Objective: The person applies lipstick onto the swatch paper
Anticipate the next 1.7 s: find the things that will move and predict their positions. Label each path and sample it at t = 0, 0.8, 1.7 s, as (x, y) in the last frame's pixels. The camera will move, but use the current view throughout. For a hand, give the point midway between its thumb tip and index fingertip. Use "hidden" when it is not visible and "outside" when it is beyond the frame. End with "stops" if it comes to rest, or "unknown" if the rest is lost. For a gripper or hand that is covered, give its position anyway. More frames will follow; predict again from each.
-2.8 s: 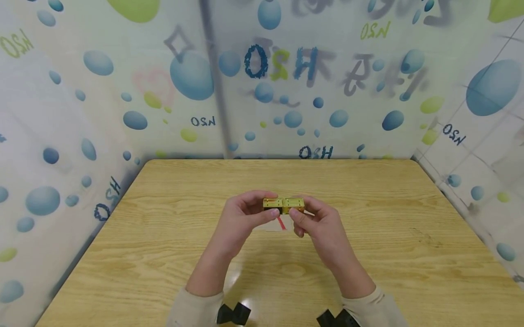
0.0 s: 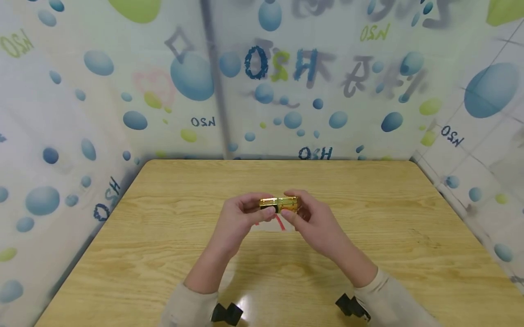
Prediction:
right hand: (278, 205) (279, 222) (277, 221)

